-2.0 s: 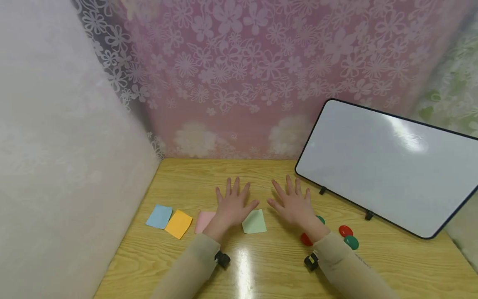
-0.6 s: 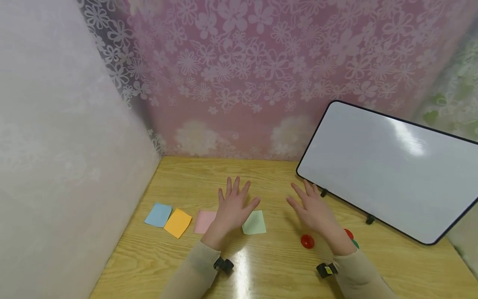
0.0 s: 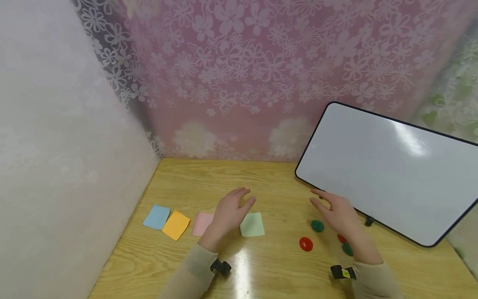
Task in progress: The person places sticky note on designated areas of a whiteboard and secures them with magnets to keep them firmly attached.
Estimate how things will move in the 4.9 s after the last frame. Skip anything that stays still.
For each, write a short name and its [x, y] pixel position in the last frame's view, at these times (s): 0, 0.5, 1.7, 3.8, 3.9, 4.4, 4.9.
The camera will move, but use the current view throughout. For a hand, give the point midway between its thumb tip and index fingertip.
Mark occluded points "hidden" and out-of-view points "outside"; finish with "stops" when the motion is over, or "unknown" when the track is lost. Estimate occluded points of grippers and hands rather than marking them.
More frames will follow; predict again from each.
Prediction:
black-framed whiteboard: [389, 169] [389, 169] [389, 169] hidden [382, 169] [373, 168] [357, 165]
left hand: [258, 193] [256, 191] [236, 192] stops
right hand: [315, 194] [356, 188] [463, 204] unknown

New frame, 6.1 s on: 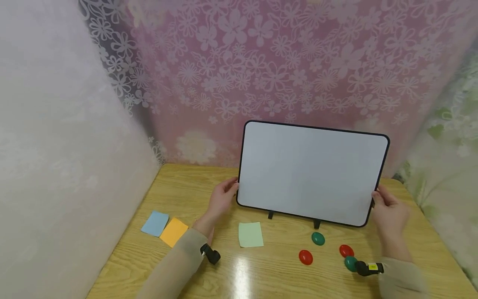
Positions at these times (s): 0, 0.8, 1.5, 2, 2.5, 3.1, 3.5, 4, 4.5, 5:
black-framed whiteboard: [310, 174] [292, 171] [275, 169] [268, 167] stops
left hand: [244, 180] [230, 181] [216, 179] [209, 179] [210, 180] [210, 181] [210, 180] [210, 181] [213, 191] [229, 210]
right hand: [380, 187] [357, 185] [339, 185] [332, 183] [332, 184] [332, 184] [332, 184] [335, 188] [335, 201] [337, 225]

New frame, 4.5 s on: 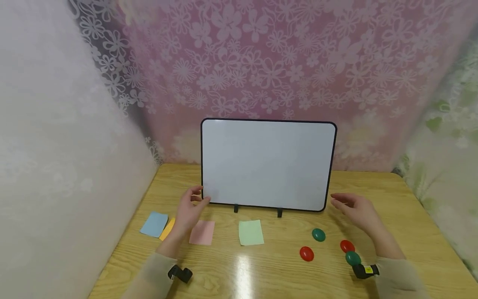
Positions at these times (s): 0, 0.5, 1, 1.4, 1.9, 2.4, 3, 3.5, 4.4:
round green magnet: [353, 258] [353, 258] [353, 258] [353, 258] [352, 257] [353, 255] [356, 254] [357, 253] [359, 247]
left hand: [212, 191] [228, 209] [239, 219] [243, 222] [244, 225] [246, 226] [245, 226] [245, 225] [243, 222]
right hand: [335, 198] [337, 222] [346, 246] [353, 254] [356, 256] [356, 255] [357, 254] [358, 255] [359, 247]

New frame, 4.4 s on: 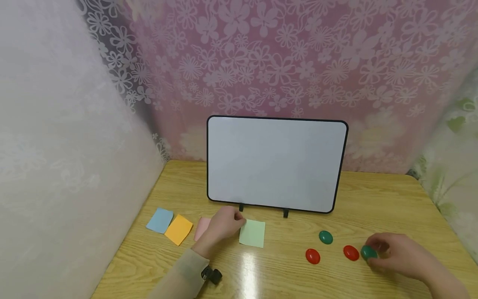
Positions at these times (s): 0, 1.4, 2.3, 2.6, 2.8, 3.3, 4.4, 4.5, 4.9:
light green sticky note: [252, 233] [248, 223] [246, 214] [245, 210] [243, 208] [241, 199] [240, 195] stops
round green magnet: [369, 253] [335, 220] [321, 213] [315, 210] [308, 206] [292, 197] [272, 185] [269, 183] [265, 180]
left hand: [248, 221] [247, 212] [243, 206] [242, 202] [241, 200] [238, 192] [237, 188] stops
right hand: [369, 252] [336, 221] [323, 215] [318, 212] [311, 208] [295, 199] [275, 186] [274, 185] [269, 181]

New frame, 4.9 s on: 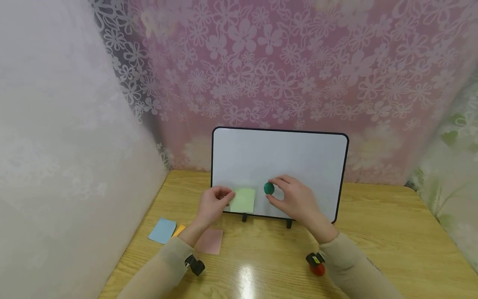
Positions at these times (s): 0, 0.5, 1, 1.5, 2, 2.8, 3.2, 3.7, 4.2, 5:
light green sticky note: [243, 200] [240, 192] [238, 183] [236, 175] [235, 167] [231, 160] [230, 157] [230, 153] stops
round green magnet: [269, 189] [263, 181] [257, 174] [251, 167] [245, 159] [242, 150] [238, 146] [235, 145] [234, 142] [235, 140]
left hand: [240, 194] [237, 186] [235, 178] [233, 169] [233, 161] [228, 153] [228, 149] [229, 145] stops
right hand: [273, 190] [268, 183] [262, 176] [255, 169] [250, 161] [247, 151] [243, 148] [240, 146] [240, 142] [241, 140]

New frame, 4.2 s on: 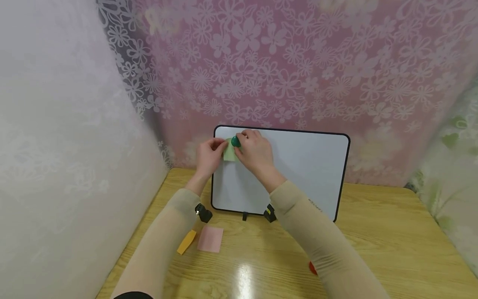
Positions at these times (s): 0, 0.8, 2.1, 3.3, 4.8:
left hand: [232, 142] [233, 141] [229, 145] [232, 161] [245, 185]
right hand: [242, 142] [243, 139] [247, 143] [251, 158] [266, 180]

